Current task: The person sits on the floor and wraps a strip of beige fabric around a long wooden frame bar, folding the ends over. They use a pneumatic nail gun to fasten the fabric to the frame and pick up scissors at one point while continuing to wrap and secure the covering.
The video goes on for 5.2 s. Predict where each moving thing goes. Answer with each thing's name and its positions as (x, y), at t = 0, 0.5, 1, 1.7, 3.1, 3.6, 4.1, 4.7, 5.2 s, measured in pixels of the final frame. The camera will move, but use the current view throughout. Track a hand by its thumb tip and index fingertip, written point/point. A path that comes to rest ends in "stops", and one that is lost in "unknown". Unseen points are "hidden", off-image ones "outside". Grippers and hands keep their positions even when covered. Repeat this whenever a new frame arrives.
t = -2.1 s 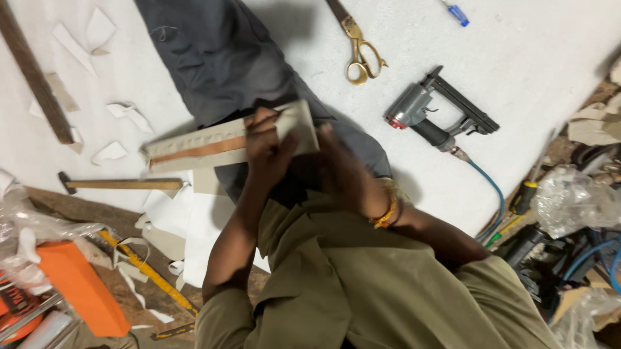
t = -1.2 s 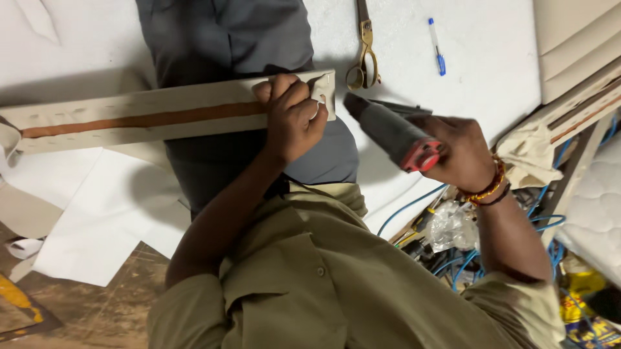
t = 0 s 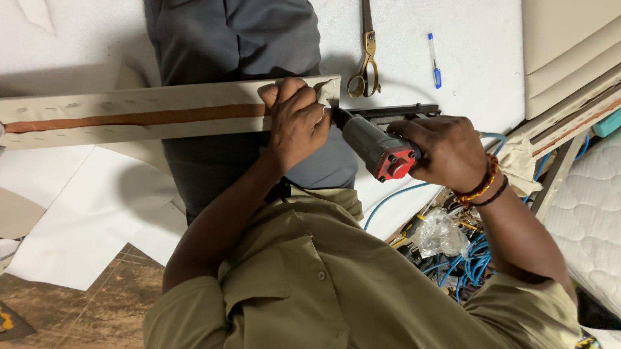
beige fabric-wrapped wooden bar: (171, 113) (164, 108) (198, 93) (194, 95) (199, 97) (196, 92) (192, 88) (199, 90) (196, 96)
pneumatic nail gun: (382, 141) (392, 113) (404, 136) (414, 142) stops
gold-handled scissors: (369, 47) (369, 47) (369, 47) (364, 37) (331, 155) (330, 152) (340, 165) (335, 150) (329, 158)
left hand: (326, 109)/(317, 121) (322, 103)/(310, 113) (318, 26)/(297, 54) (307, 64)/(304, 62) (300, 78)/(294, 79) (285, 34)/(278, 17) (288, 43)/(288, 26) (281, 51)/(278, 42) (282, 58)/(285, 52)
right hand: (410, 158)/(395, 126) (413, 133)/(407, 102) (386, 147)/(394, 142) (348, 73)/(360, 68) (337, 178)/(336, 194) (349, 171)/(320, 189) (365, 179)/(337, 212) (344, 159)/(310, 196) (331, 169)/(307, 201)

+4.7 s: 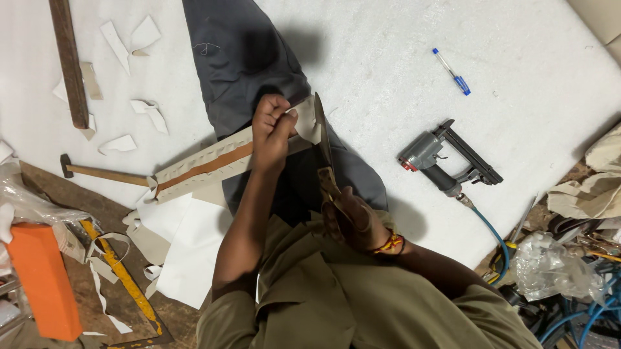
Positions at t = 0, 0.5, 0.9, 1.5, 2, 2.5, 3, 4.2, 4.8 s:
beige fabric-wrapped wooden bar: (236, 153) (235, 157) (234, 156) (231, 156) (228, 157) (229, 172) (221, 190) (243, 190) (246, 188)
gold-handled scissors: (327, 177) (328, 186) (328, 188) (326, 182) (415, 124) (380, 94) (376, 102) stops
notched beige fabric scrap: (307, 121) (310, 130) (306, 134) (305, 137) (223, 56) (213, 64) stops
left hand: (291, 113)/(287, 107) (295, 117)/(295, 112) (296, 117)/(289, 117) (296, 121)/(291, 120) (274, 106)/(248, 84) (338, 170)/(324, 156) (323, 194)/(315, 168) (310, 204)/(308, 204) (317, 205)/(309, 203)
right hand: (350, 185)/(331, 222) (345, 196)/(332, 228) (341, 201)/(334, 229) (336, 194)/(336, 223) (408, 144)/(402, 161) (369, 114)/(387, 120) (391, 165)/(375, 141) (346, 183)/(335, 184) (342, 226)/(329, 177)

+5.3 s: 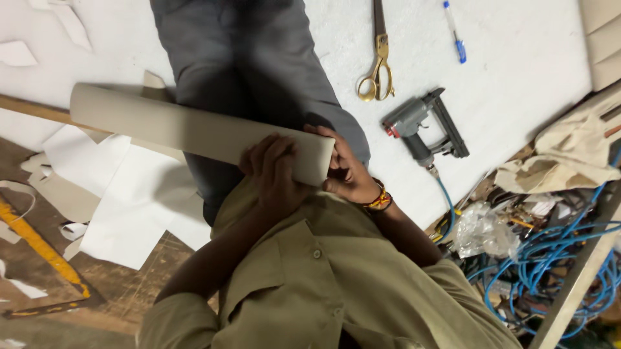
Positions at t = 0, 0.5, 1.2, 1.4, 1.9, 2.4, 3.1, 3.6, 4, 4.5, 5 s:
beige fabric-wrapped wooden bar: (204, 133) (197, 131) (192, 131) (200, 129) (192, 133) (190, 139) (101, 131) (20, 126) (13, 145) (25, 102) (18, 71)
gold-handled scissors: (381, 48) (381, 48) (386, 45) (395, 45) (413, 119) (364, 128) (321, 138) (281, 126) (288, 152) (282, 149) (241, 165)
left hand: (316, 165)/(295, 153) (306, 161)/(311, 114) (313, 155)/(324, 106) (313, 146)/(321, 101) (284, 159)/(293, 98) (220, 166)/(246, 86) (114, 165)/(141, 50) (47, 178)/(49, 29) (49, 189)/(43, 51) (84, 145)/outside (91, 109)/outside
right hand: (322, 187)/(322, 128) (351, 120)/(340, 108) (393, 44)/(378, 35) (402, 38)/(395, 31) (406, 139)/(405, 122) (367, 139)/(366, 107) (360, 119)/(351, 89) (336, 110)/(337, 81) (346, 121)/(342, 107) (347, 129)/(330, 108) (306, 137)/(299, 109)

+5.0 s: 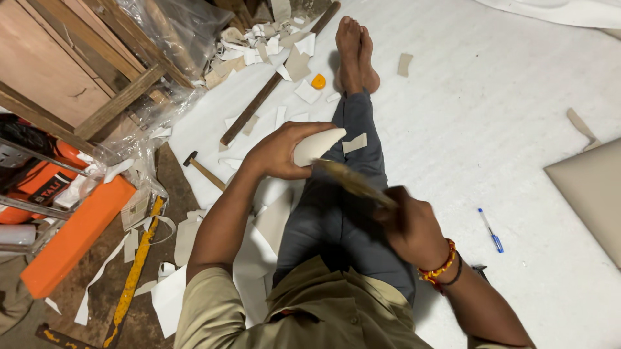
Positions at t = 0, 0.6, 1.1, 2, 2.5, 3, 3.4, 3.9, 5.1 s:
beige fabric-wrapped wooden bar: (312, 151) (310, 149) (203, 106) (296, 205) (299, 203) (305, 194) (304, 197) (303, 200) (302, 202)
gold-handled scissors: (364, 188) (367, 178) (461, 180) (434, 204) (432, 210) (449, 220) (399, 248) (381, 235) (378, 229)
left hand: (313, 170)/(336, 127) (309, 167)/(331, 123) (126, 101)/(111, 64) (229, 216)/(231, 211) (239, 222)/(225, 218) (367, 181)/(367, 174) (359, 186)/(356, 182) (362, 199)/(356, 194) (347, 185)/(346, 182)
right hand: (384, 209)/(384, 196) (384, 201)/(386, 189) (444, 201)/(443, 203) (423, 200)/(432, 200) (405, 203)/(414, 207) (443, 224)/(442, 226) (420, 275)/(403, 290) (400, 253)/(388, 279) (391, 248)/(378, 269)

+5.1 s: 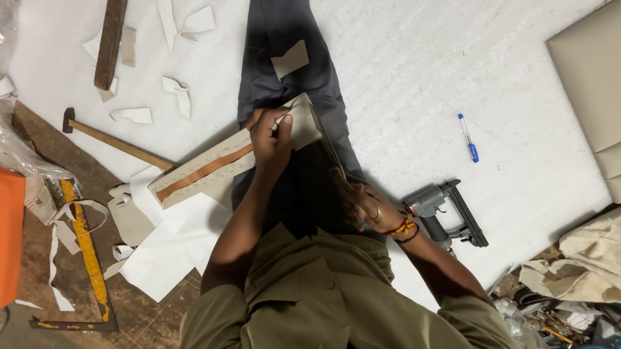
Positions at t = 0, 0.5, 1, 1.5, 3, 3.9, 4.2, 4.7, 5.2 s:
beige fabric-wrapped wooden bar: (236, 155) (235, 154) (237, 154) (237, 154) (233, 149) (237, 149) (313, 66) (471, 87) (502, 66)
gold-handled scissors: (339, 176) (335, 177) (330, 180) (323, 181) (409, 123) (419, 122) stops
beige fabric scrap: (303, 129) (300, 132) (296, 130) (298, 132) (165, 92) (155, 77) stops
left hand: (290, 116)/(288, 111) (288, 114)/(288, 113) (284, 113)/(282, 107) (292, 132)/(298, 127) (163, 104)/(117, 97) (255, 169)/(274, 142) (341, 140)/(366, 136) (375, 171)/(393, 166) (348, 148)/(356, 143)
right hand: (358, 188)/(345, 207) (348, 189)/(347, 209) (349, 191)/(328, 205) (343, 188)/(314, 182) (389, 136)/(398, 149) (333, 169)/(331, 147) (361, 209)/(367, 164) (408, 165)/(433, 157) (457, 94)/(483, 105)

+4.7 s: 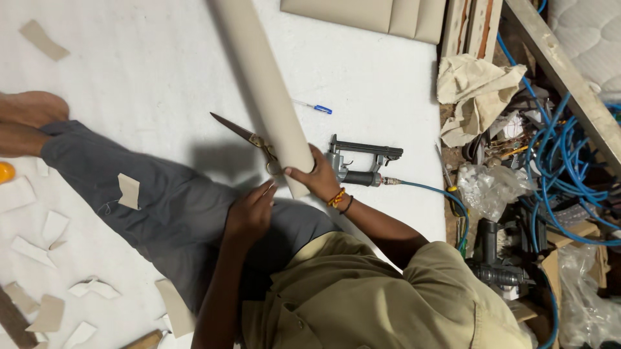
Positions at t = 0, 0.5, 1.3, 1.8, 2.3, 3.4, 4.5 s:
beige fabric-wrapped wooden bar: (267, 87) (268, 58) (256, 21) hidden hidden outside outside
left hand: (270, 200)/(275, 186) (234, 208)/(237, 198) (204, 229)/(199, 215) (205, 229)/(201, 216) (209, 223)/(206, 214) (160, 246)/(157, 236) (161, 245)/(158, 239)
right hand: (287, 173)/(303, 146) (260, 103)/(291, 87) (251, 23)/(244, 1) unknown

